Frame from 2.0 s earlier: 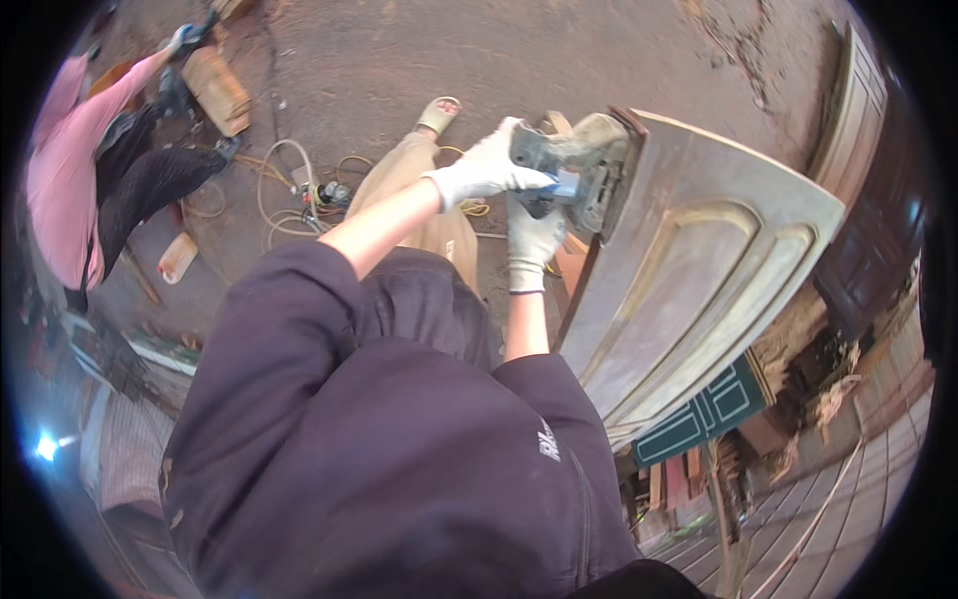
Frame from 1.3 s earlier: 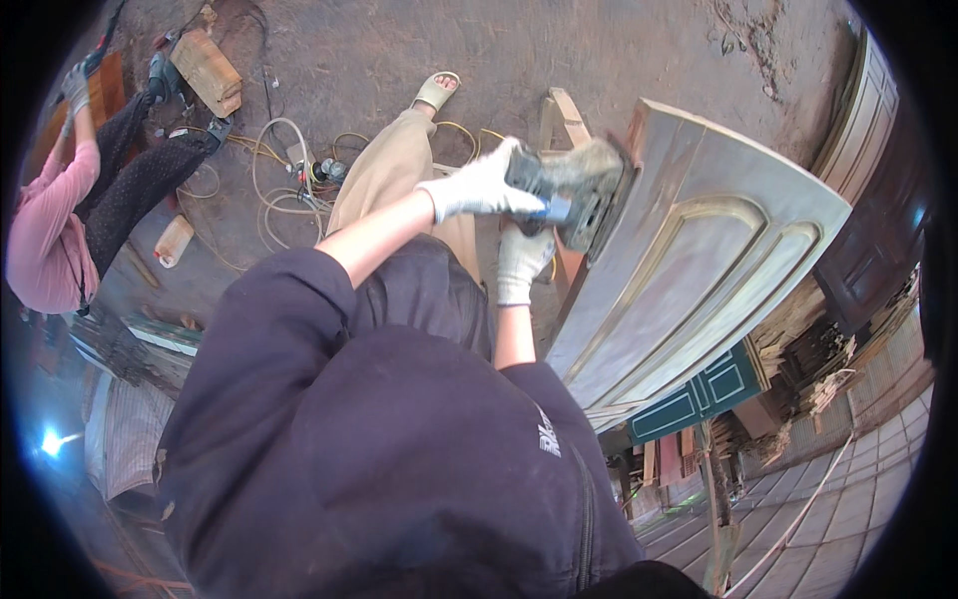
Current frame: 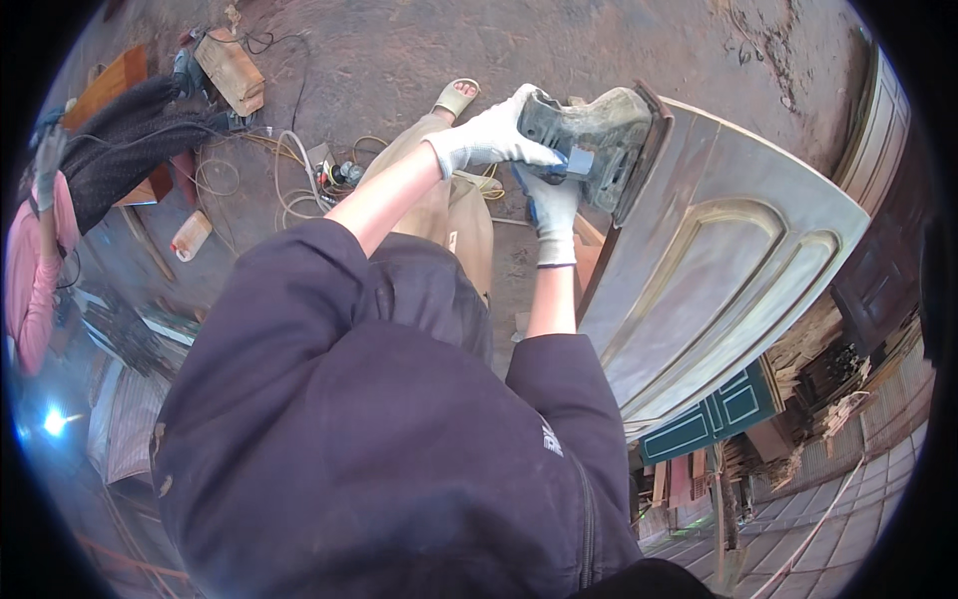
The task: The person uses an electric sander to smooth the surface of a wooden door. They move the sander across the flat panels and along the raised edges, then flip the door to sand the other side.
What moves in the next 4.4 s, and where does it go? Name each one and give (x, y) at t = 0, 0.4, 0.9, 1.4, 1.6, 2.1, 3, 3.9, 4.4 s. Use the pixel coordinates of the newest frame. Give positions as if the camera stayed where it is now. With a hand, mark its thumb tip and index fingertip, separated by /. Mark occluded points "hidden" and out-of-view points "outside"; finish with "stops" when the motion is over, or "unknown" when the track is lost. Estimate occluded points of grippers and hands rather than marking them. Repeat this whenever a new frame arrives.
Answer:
grey electric sander: (593, 147) (599, 156) (602, 151) (598, 165) (594, 190) (602, 209) (613, 152) (592, 204) (584, 202)
left hand: (550, 171)/(545, 115) (566, 155)/(560, 110) (578, 138)/(564, 106) (573, 147)/(563, 120) (572, 173)/(558, 143) (580, 197)/(566, 162) (588, 146)/(581, 91) (564, 202)/(561, 166) (565, 187)/(564, 153)
right hand: (519, 169)/(533, 172) (520, 171)/(534, 167) (523, 170)/(534, 161) (519, 182)/(540, 174) (513, 201)/(537, 190) (523, 220)/(538, 218) (542, 167)/(558, 166) (515, 218)/(533, 213) (502, 213)/(529, 206)

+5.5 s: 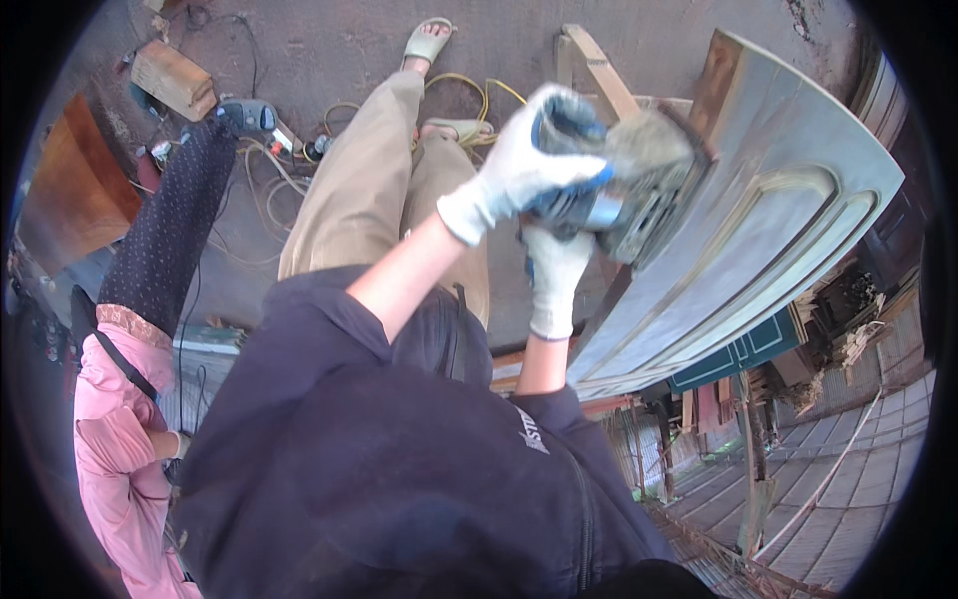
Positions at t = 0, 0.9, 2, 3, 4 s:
grey electric sander: (623, 183) (619, 202) (634, 118) (621, 121) (631, 93)
left hand: (598, 170)/(587, 115) (594, 196)/(580, 111) (601, 90)/(591, 5) (604, 91)/(596, 7) (593, 47)/outside
right hand: (521, 205)/(549, 190) (523, 233)/(548, 216) (518, 145)/(537, 140) (513, 137)/(537, 135) (541, 126)/(563, 125)

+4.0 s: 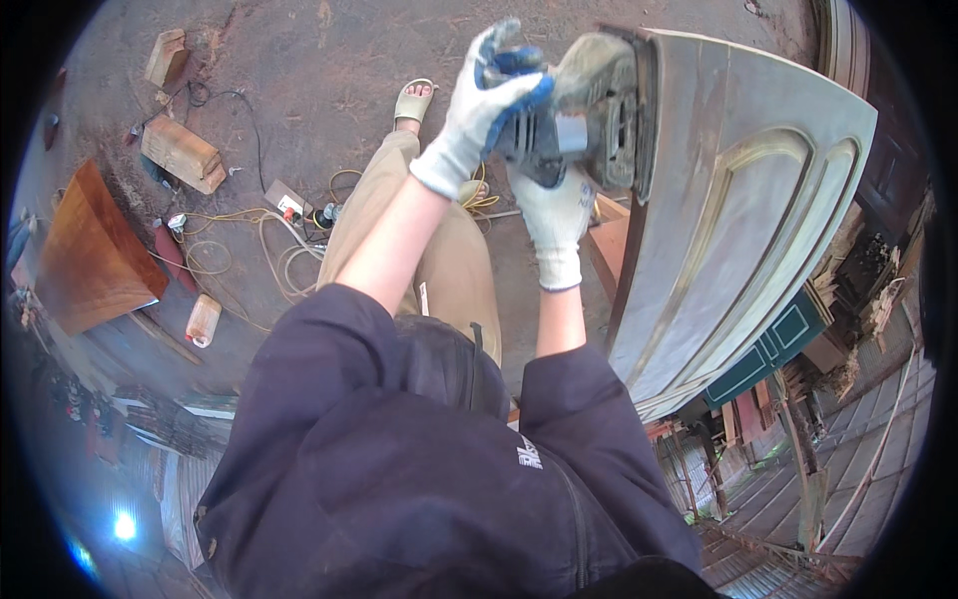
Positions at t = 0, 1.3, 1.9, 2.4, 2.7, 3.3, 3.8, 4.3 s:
grey electric sander: (584, 114) (587, 310) (586, 250) (576, 336) (580, 287) (567, 300) (476, 275) (462, 218)
left hand: (538, 81)/(513, 29) (568, 322)/(556, 260) (561, 247)/(551, 209) (560, 346)/(561, 305) (558, 291)/(555, 247) (546, 305)/(536, 299) (480, 288)/(469, 276) (489, 216)/(476, 214)
right hand: (513, 162)/(534, 158) (542, 336)/(561, 329) (533, 281)/(554, 270) (541, 353)/(557, 347) (538, 312)/(553, 307) (534, 327)/(546, 316) (445, 310)/(452, 295) (403, 242)/(416, 233)

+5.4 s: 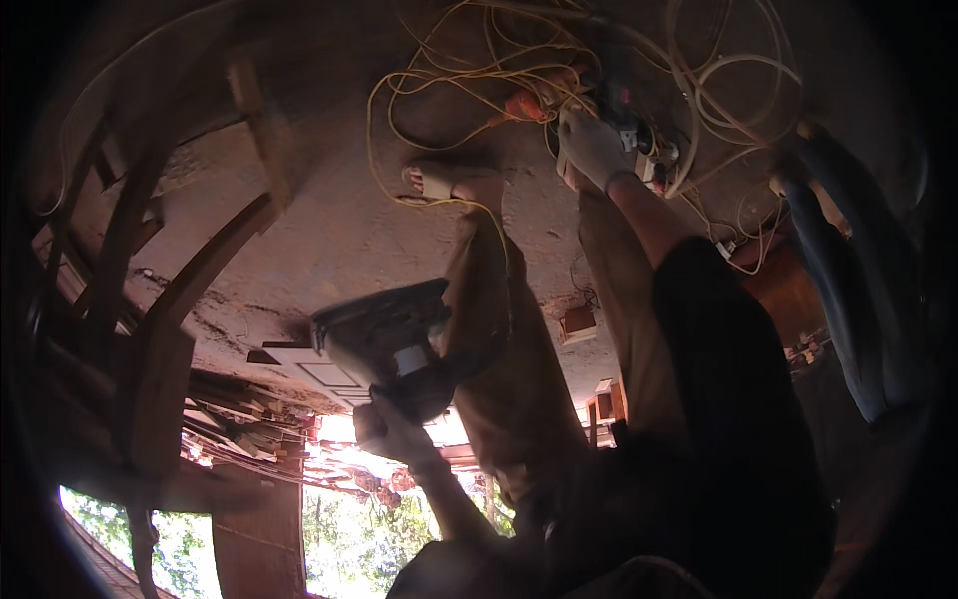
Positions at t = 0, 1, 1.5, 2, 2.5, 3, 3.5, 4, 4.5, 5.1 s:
grey electric sander: (397, 352) (396, 500) outside outside hidden hidden hidden outside hidden (223, 466)
left hand: (370, 382)/(386, 404) (371, 531)/(393, 553) outside outside unknown
right hand: (572, 131)/(578, 128) (625, 261)/(632, 245) (656, 486)/(675, 455) outside/(505, 571) (336, 560)/outside outside outside outside/(343, 573) unknown

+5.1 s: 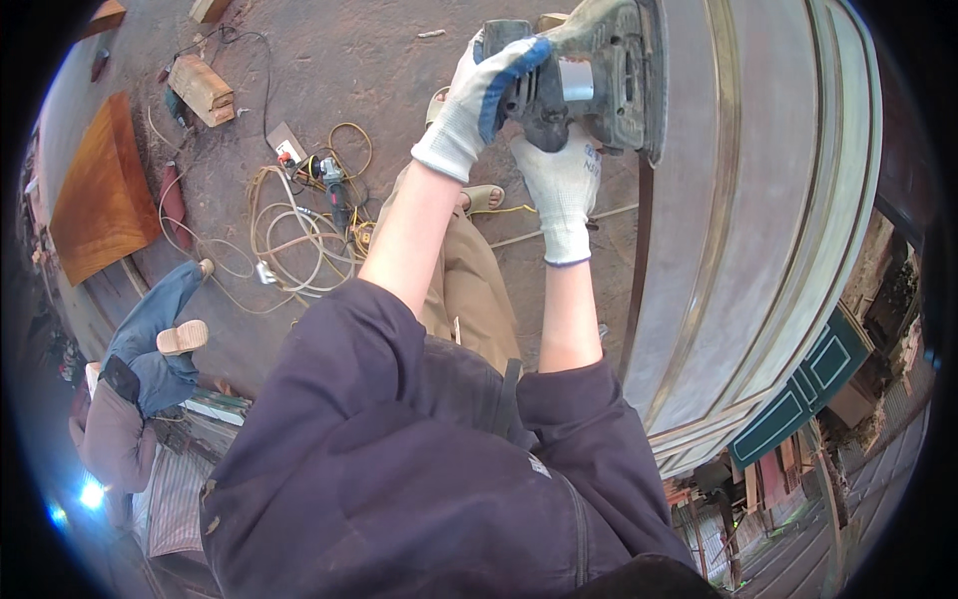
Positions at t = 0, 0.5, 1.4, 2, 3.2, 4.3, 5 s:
grey electric sander: (581, 78) (598, 297) (577, 145) (589, 369) (556, 304) (553, 260) (543, 339)
left hand: (540, 50)/(532, 36) (570, 308)/(571, 279) (543, 157)/(546, 142) (567, 386)/(564, 354) (529, 304)/(528, 291) (520, 279)/(528, 228) (514, 355)/(510, 313)
right hand: (516, 144)/(547, 140) (552, 330)/(573, 322) (515, 186)/(531, 186) (547, 389)/(563, 381) (544, 349)/(546, 346) (536, 298)/(568, 274) (554, 371)/(567, 359)

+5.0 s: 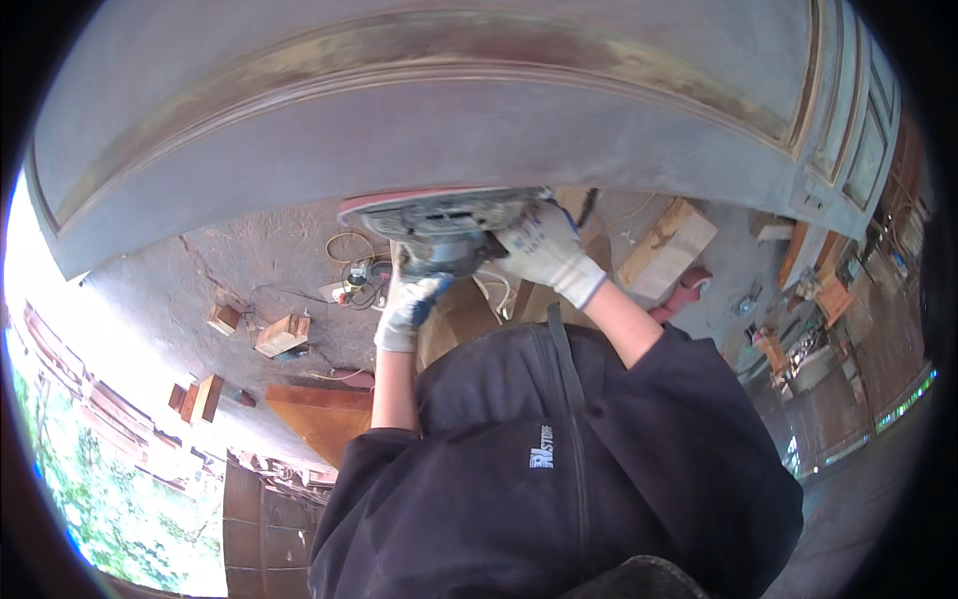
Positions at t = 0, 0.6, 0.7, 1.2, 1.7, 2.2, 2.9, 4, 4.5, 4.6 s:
grey electric sander: (445, 231) (691, 222) (640, 209) (638, 202) (547, 183) (296, 204) (311, 179) (676, 190) (549, 193) (618, 192)
left hand: (445, 278)/(423, 241) (677, 260)/(636, 218) (632, 254)/(585, 211) (630, 248)/(594, 210) (541, 239)/(497, 208) (292, 247)/(277, 230) (305, 225)/(290, 209) (656, 232)/(620, 198) (532, 235)/(536, 205) (601, 237)/(603, 206)
right hand: (482, 246)/(485, 213) (695, 254)/(699, 224) (651, 239)/(655, 204) (646, 245)/(645, 214) (567, 237)/(565, 205) (360, 241)/(346, 196) (366, 226)/(366, 187) (677, 234)/(689, 221) (600, 227)/(600, 207) (657, 229)/(653, 215)

